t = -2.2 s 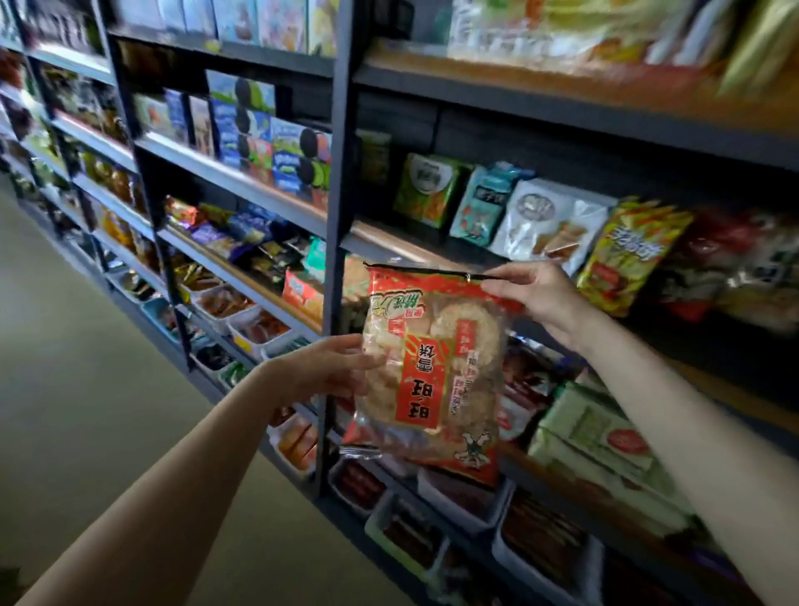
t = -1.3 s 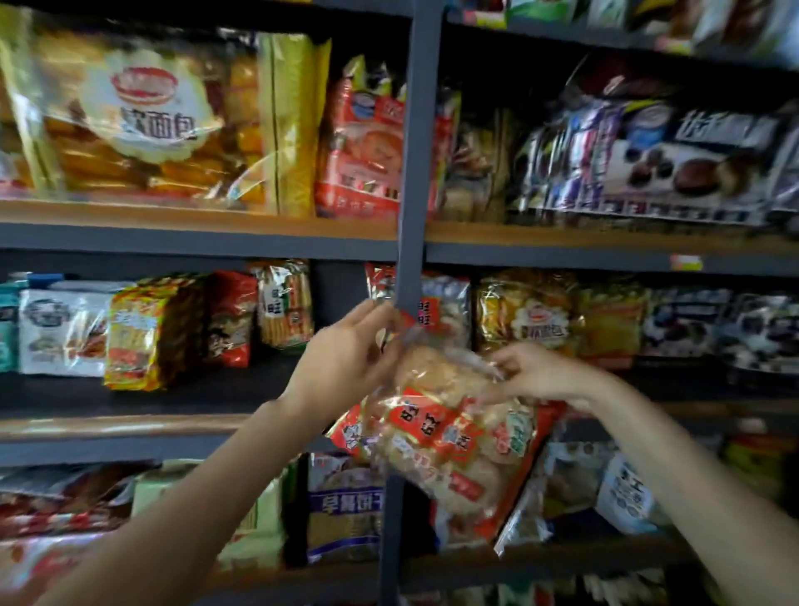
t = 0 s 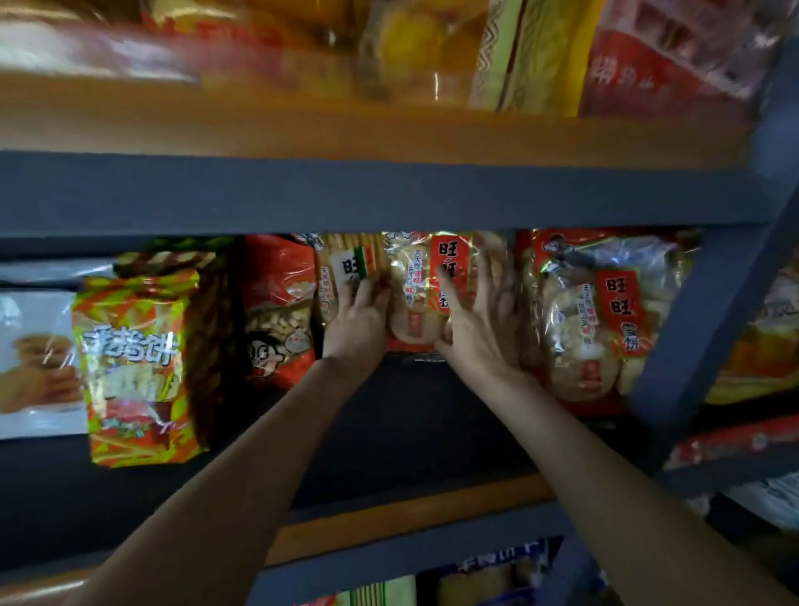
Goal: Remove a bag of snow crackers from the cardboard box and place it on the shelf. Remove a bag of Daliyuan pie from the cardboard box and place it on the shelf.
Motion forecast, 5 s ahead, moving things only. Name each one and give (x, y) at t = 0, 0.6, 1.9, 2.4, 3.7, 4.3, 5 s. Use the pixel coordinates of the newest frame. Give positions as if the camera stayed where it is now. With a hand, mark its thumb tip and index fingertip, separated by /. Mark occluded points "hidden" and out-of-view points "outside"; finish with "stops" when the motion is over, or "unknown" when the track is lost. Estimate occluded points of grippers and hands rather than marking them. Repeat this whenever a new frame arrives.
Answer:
red and clear bag of snow crackers: (447, 290) (455, 270) hidden hidden hidden hidden (498, 277)
left hand: (379, 314)/(388, 274) (349, 333)/(359, 285) unknown
right hand: (436, 339)/(436, 257) (445, 313)/(465, 244) unknown

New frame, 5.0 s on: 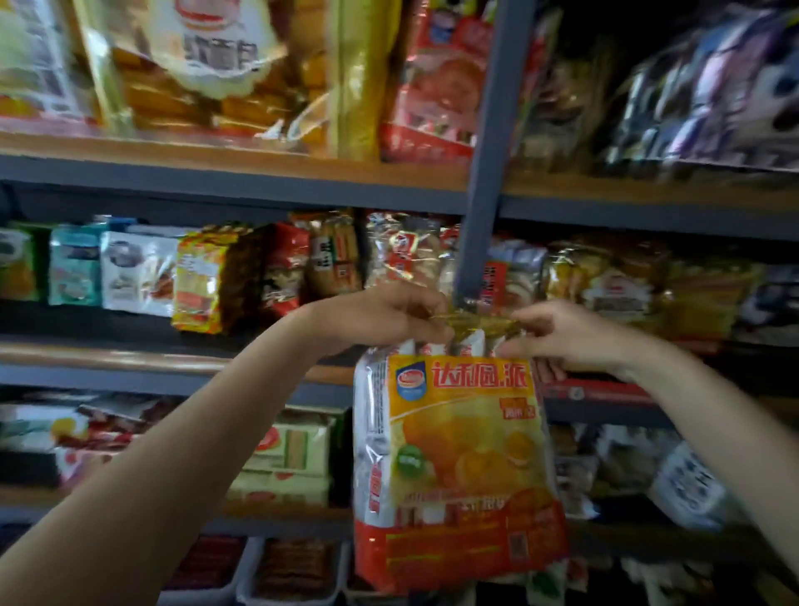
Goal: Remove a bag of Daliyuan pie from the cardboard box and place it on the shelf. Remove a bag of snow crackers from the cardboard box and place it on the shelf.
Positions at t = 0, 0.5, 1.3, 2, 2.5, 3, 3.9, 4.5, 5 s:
yellow and orange bag of Daliyuan pie: (457, 456) (666, 357) (756, 321) (742, 325) stops
left hand: (451, 334)/(436, 344) (671, 287)/(675, 287) (794, 307)/(737, 281) (669, 330)/(657, 299) outside unknown
right hand: (488, 353)/(490, 349) (761, 291)/(749, 302) outside (725, 303)/(725, 299) (190, 566)/(186, 571) unknown

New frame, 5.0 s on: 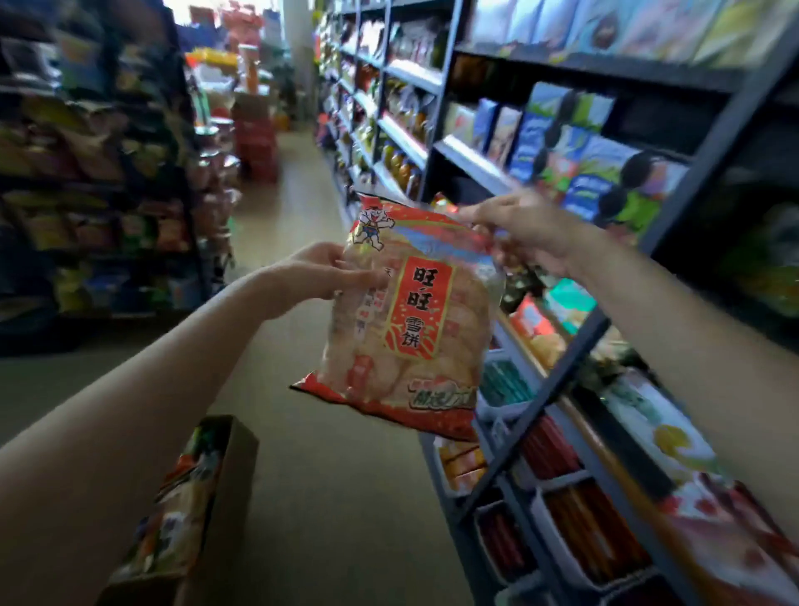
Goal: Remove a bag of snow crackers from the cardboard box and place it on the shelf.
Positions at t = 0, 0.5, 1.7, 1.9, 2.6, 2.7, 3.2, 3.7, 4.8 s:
red and clear bag of snow crackers: (409, 315) outside hidden hidden hidden hidden hidden hidden hidden
red and clear bag of snow crackers: (155, 430) (155, 430) (155, 430) (155, 430) (155, 430) (155, 430) (155, 430) (155, 430) (170, 414)
left hand: (391, 285)/(371, 294) outside unknown
right hand: (459, 218)/(472, 237) outside unknown

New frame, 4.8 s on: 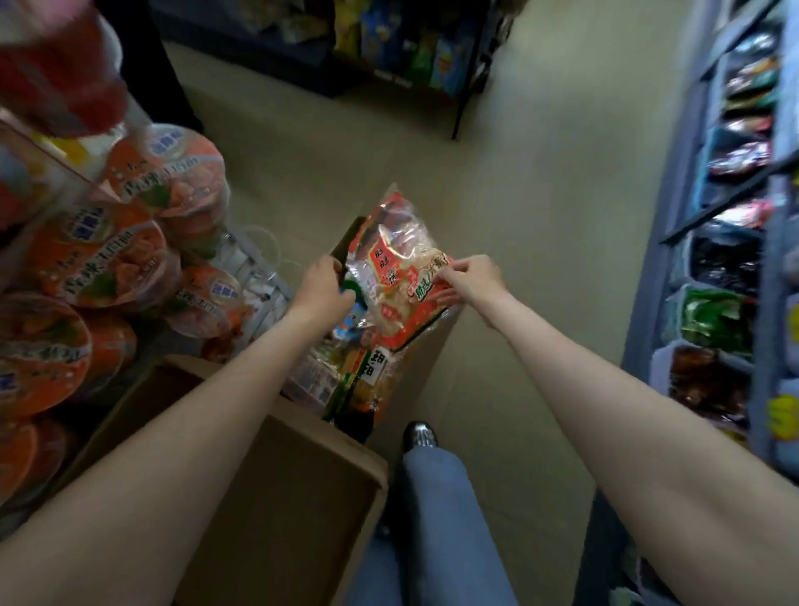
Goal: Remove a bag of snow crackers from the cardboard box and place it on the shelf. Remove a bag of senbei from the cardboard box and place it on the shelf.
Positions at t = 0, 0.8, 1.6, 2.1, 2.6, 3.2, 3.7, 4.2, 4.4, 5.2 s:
orange and green bag of senbei: (372, 375) (372, 375) (372, 375) (372, 375) (372, 375) (372, 375) (372, 375) (373, 359) (413, 320) hidden
blue bag of bear biscuits: (348, 320) (348, 320) (348, 320) (348, 320) (348, 320) (348, 320) (348, 320) (339, 300) (343, 310) hidden

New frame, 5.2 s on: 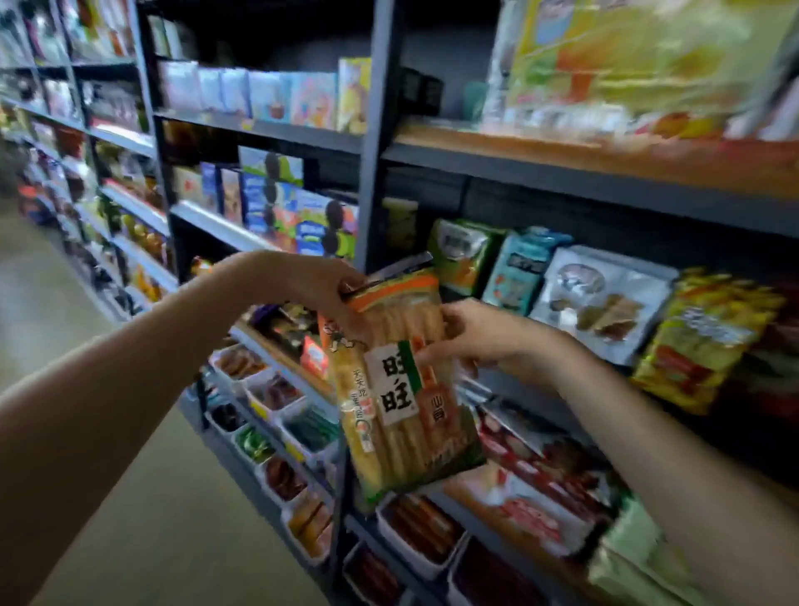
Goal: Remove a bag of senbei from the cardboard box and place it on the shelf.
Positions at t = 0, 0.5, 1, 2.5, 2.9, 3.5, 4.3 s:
orange and green bag of senbei: (399, 381) outside outside hidden outside hidden hidden
left hand: (383, 344)/(372, 321) outside outside unknown
right hand: (413, 360)/(419, 348) outside outside unknown

